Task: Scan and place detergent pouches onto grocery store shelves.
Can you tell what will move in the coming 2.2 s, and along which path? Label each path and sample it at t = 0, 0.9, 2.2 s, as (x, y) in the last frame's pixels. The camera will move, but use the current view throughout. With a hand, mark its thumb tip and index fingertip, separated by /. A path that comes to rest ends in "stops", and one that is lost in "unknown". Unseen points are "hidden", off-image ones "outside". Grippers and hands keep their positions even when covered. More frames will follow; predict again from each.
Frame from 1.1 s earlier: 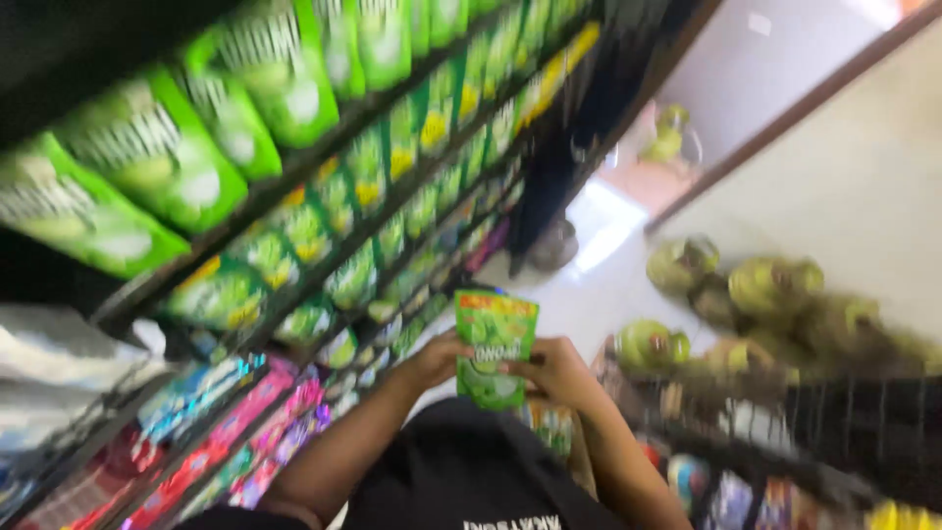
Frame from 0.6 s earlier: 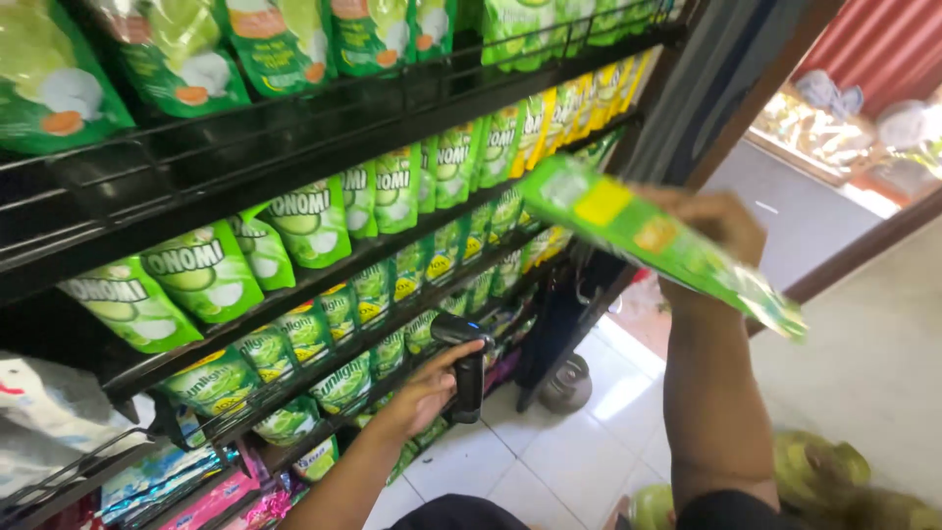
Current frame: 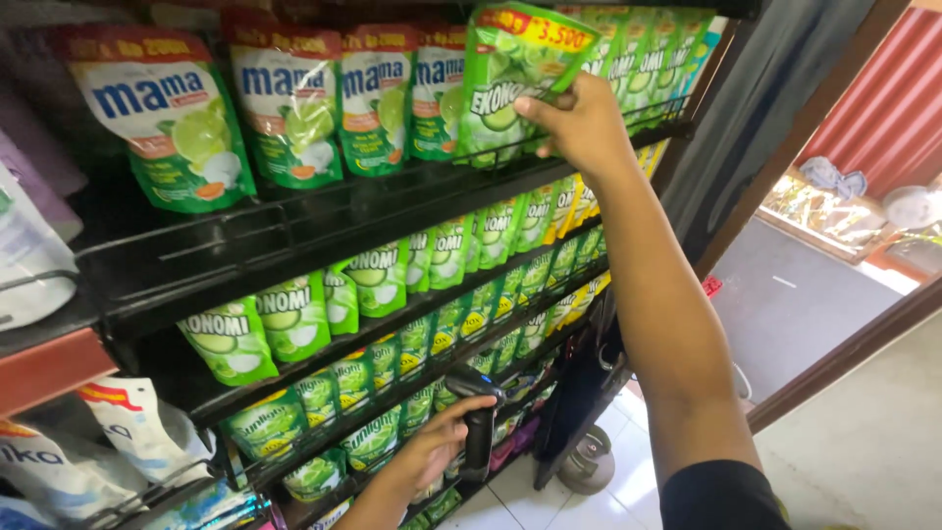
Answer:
black handheld barcode scanner: (477, 420) (455, 435) (476, 459)
left hand: (466, 430)/(491, 401) (442, 446)/(474, 425) (465, 469)/(493, 448)
right hand: (523, 101)/(531, 89) (519, 104)/(533, 96) (554, 118)/(579, 102)

